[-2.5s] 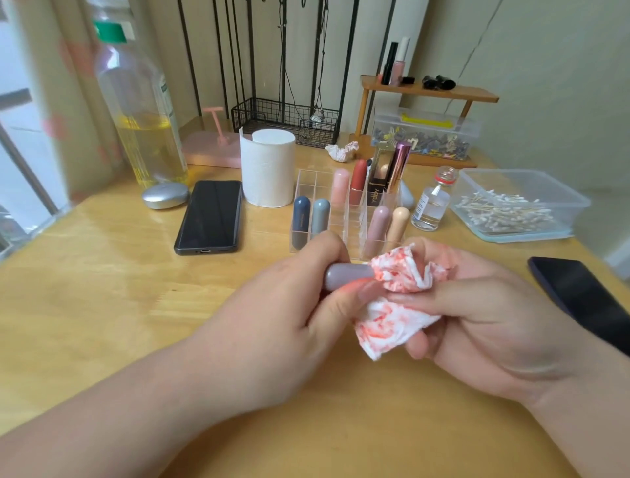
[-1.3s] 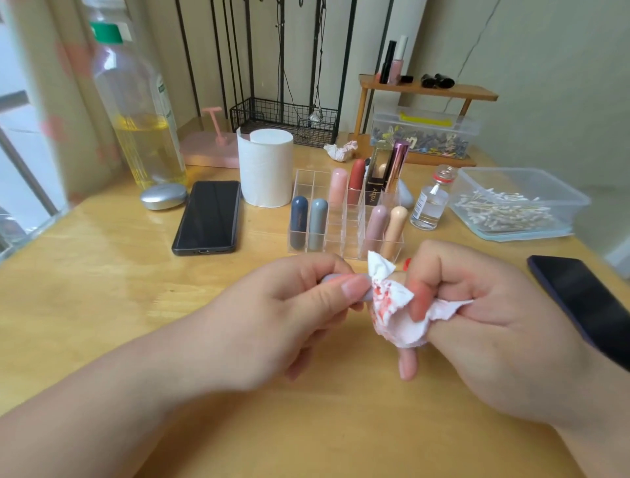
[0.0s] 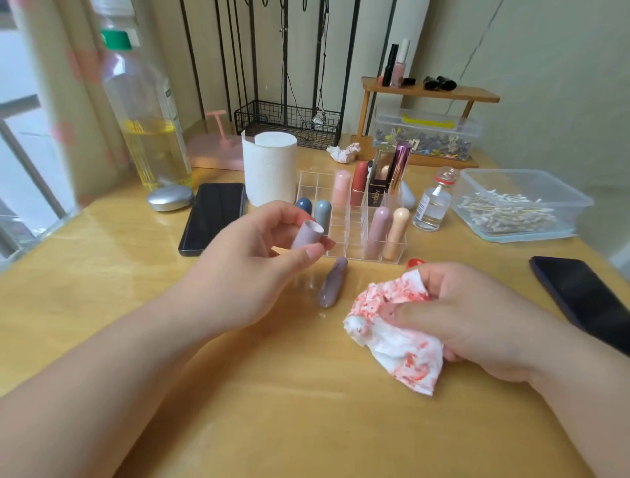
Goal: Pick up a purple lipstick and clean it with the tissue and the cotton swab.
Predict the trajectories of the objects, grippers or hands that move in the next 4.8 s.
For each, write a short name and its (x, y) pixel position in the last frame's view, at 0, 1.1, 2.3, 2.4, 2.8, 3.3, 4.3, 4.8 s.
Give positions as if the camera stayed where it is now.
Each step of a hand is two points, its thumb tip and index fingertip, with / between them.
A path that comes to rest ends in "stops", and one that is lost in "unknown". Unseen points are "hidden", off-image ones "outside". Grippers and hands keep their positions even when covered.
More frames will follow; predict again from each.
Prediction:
purple lipstick tube: (334, 283) (334, 283) (334, 283) (334, 283) (353, 262) (380, 347) (348, 218) (349, 226)
purple lipstick cap: (308, 235) (283, 262) hidden hidden (307, 255) stops
red-stained white tissue: (397, 332) (386, 334) (429, 273) (428, 272) (398, 288) (422, 356) (414, 274) (423, 272)
left hand: (325, 245)/(317, 231) (304, 272)/(292, 246) (376, 284)/(327, 292) (371, 290)/(333, 288) (340, 290)/(320, 285) (356, 321)/(308, 316) (352, 242)/(363, 250) (347, 249)/(366, 244)
right hand: (382, 314)/(387, 319) (389, 309)/(398, 286) (444, 261)/(447, 259) (433, 256)/(449, 260) (389, 293)/(403, 286) (408, 311)/(424, 311) (436, 264)/(418, 238) (431, 258)/(401, 224)

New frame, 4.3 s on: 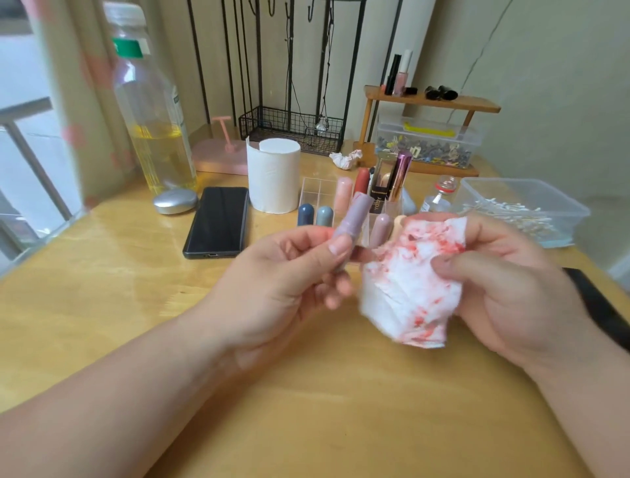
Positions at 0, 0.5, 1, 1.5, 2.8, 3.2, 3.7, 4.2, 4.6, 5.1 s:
purple lipstick tube: (349, 225) (350, 233) (360, 243) (355, 248) (396, 283) (396, 290) (398, 298) (394, 295) (381, 294) (385, 286)
red-stained white tissue: (413, 281) (422, 279) (414, 280) (406, 276) (445, 261) (443, 267) (441, 273) (439, 278) (430, 275) (414, 284)
left hand: (353, 249)/(363, 256) (348, 255)/(367, 251) (354, 268)/(370, 267) (356, 267)/(359, 267) (389, 309)/(370, 333) (401, 320)/(358, 326) (384, 324)/(379, 346) (378, 319)/(384, 346) (395, 335)/(369, 320) (405, 340)/(364, 328)
right hand: (435, 272)/(418, 245) (429, 265)/(401, 232) (432, 208)/(361, 220) (401, 283)/(358, 247) (422, 303)/(424, 309) unknown

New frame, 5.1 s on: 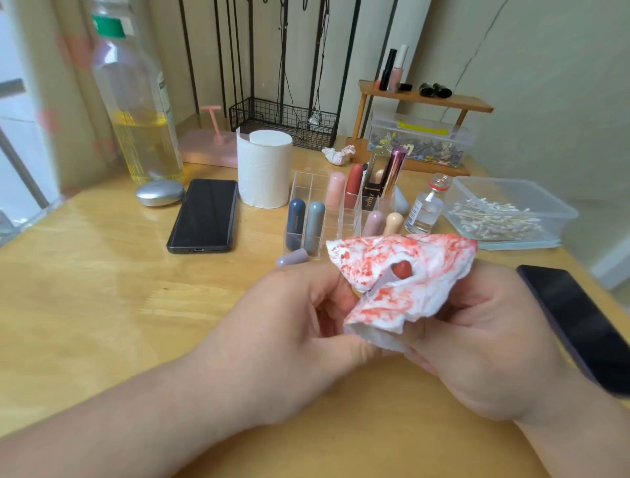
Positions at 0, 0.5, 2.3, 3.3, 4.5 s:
purple lipstick tube: (378, 286) (383, 276) (397, 288) (393, 281) (406, 291)
red-stained white tissue: (408, 284) (405, 278) (433, 279) (421, 271) (430, 265)
left hand: (397, 341)/(355, 328) (402, 338)/(365, 319) (398, 327)/(411, 337) (415, 341)/(412, 340) (411, 327)/(426, 349)
right hand: (384, 306)/(366, 293) (381, 303)/(360, 279) (388, 309)/(401, 319) (406, 264)/(386, 289) (413, 251)/(430, 267)

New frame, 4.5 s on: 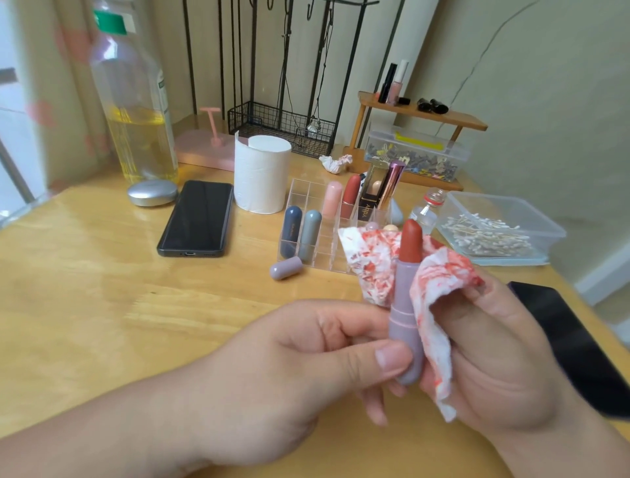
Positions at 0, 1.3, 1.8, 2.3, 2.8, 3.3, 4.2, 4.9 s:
purple lipstick tube: (405, 309) (426, 300) (422, 310) (410, 305) (403, 312) (406, 311) (366, 314) (369, 321)
red-stained white tissue: (431, 284) (426, 267) (418, 281) (407, 282) (401, 284) (405, 284) (379, 273) (382, 277)
left hand: (408, 345)/(422, 367) (427, 363)/(427, 337) (402, 339)/(401, 379) (387, 336)/(388, 369) (393, 355)/(401, 371) (391, 352)/(403, 360) (406, 356)/(387, 337) (398, 355)/(370, 327)
right hand: (415, 269)/(432, 286) (433, 345)/(433, 321) (405, 362)/(394, 339) (405, 350)/(388, 324) (398, 353)/(382, 324) (407, 377)/(381, 330) (382, 303)/(364, 290) (394, 307)/(367, 277)

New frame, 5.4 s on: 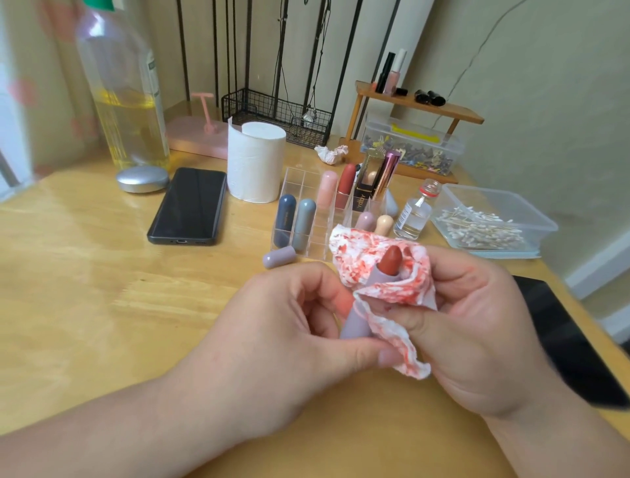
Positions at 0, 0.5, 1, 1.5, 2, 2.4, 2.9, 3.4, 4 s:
purple lipstick tube: (360, 309) (362, 301) (380, 274) (367, 277) (362, 285) (374, 283) (370, 300) (290, 195) (361, 261)
red-stained white tissue: (389, 284) (396, 265) (406, 250) (403, 261) (404, 265) (401, 277) (399, 290) (352, 288) (336, 337)
left hand: (411, 370)/(361, 323) (390, 348)/(378, 316) (368, 281)/(369, 313) (356, 276)/(348, 303) (350, 251)/(311, 329) (369, 312)/(361, 289) (356, 266)/(334, 354) (267, 197)/(300, 203) (363, 303)/(349, 287)
right hand: (374, 309)/(361, 279) (387, 282)/(369, 268) (405, 283)/(388, 268) (400, 277)/(391, 283) (395, 285)/(384, 289) (398, 309)/(390, 287) (389, 316)/(395, 297) (368, 310)/(371, 284) (363, 280)/(339, 276)

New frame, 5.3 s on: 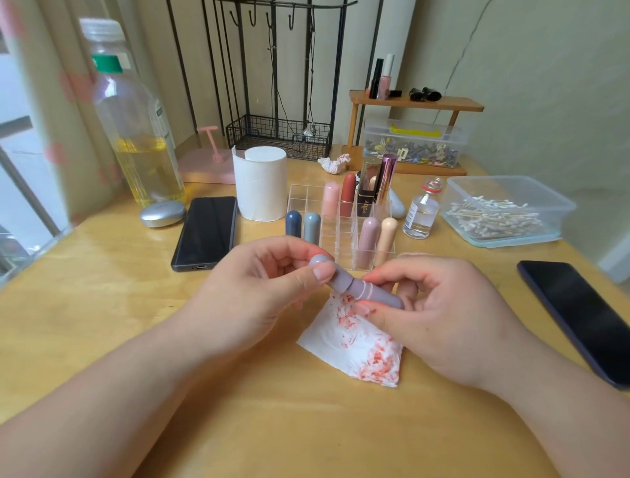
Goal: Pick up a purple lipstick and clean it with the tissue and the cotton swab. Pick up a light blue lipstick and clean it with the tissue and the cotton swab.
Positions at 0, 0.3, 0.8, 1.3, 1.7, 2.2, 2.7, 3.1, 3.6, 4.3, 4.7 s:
purple lipstick tube: (370, 293) (362, 290) (352, 290) (344, 292) (346, 235) (339, 247) stops
purple lipstick cap: (332, 273) (331, 270) (327, 265) (341, 266) (370, 207) (353, 226) (352, 226) stops
light blue lipstick tube: (311, 232) (311, 232) (311, 232) (311, 232) (311, 232) (311, 232) (306, 237) (303, 253) (333, 284) (306, 273) (305, 274)
light blue lipstick cap: (312, 220) (312, 220) (312, 220) (312, 220) (312, 220) (312, 220) (310, 217) (319, 223) (377, 258) (369, 280) (359, 294)
left hand: (328, 270)/(331, 270) (331, 267)/(332, 271) (331, 267)/(340, 265) (329, 264)/(337, 257) (296, 240)/(299, 262) (293, 237)/(295, 258) (281, 233)/(284, 244) (330, 270)/(316, 253) (347, 294)/(346, 304) (322, 287)/(312, 275) (324, 292)/(308, 270)
right hand: (358, 309)/(361, 290) (355, 312)/(365, 283) (349, 328)/(364, 301) (330, 302)/(337, 293) (353, 226)/(358, 199) (332, 236)/(329, 213) (302, 222)/(300, 194) (311, 232)/(314, 213) (350, 260)/(358, 263) (361, 297)/(391, 263) (355, 308)/(380, 263)

